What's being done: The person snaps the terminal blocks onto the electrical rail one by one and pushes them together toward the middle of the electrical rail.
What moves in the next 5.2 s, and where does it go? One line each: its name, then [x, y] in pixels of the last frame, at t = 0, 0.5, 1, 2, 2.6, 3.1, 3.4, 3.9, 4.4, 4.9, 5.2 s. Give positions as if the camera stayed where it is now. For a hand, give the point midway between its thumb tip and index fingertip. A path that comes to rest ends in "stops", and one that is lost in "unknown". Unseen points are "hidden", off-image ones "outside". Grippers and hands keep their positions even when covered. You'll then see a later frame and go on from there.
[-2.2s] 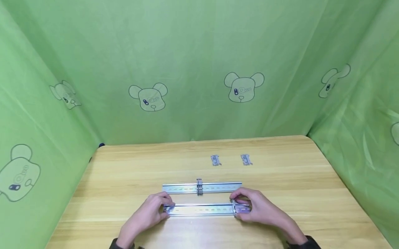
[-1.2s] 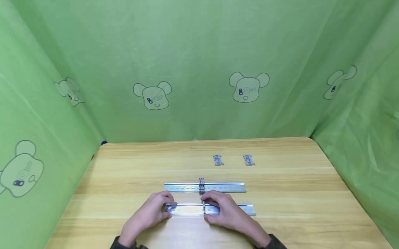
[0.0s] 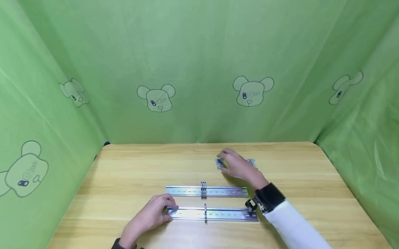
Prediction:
small gray terminal block: [220, 164] [218, 163] [228, 165] [255, 212] [256, 213] [237, 213] [227, 213] [217, 213] [211, 213] stops
right hand: [229, 162] [226, 164] [234, 164] [263, 210] [265, 214] [246, 212] [236, 212] [226, 211] [220, 211] [218, 210] [233, 191]

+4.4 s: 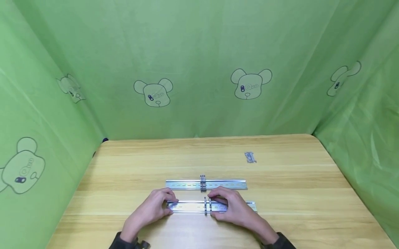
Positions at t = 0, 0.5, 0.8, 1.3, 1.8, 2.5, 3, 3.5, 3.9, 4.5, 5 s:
small gray terminal block: [251, 157] [251, 157] [251, 157] [250, 158] [250, 159] [256, 176] [259, 199] [257, 205] [253, 205] [240, 204] [226, 205]
right hand: [219, 204] [218, 203] [232, 184] [257, 156] [258, 158] [264, 175] [266, 197] [265, 206] [261, 205] [249, 204] [236, 204]

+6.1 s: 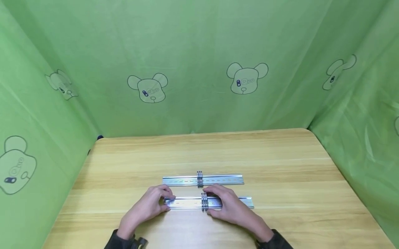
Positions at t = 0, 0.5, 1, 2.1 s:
right hand: [214, 199] [209, 201] [209, 202] [242, 201]

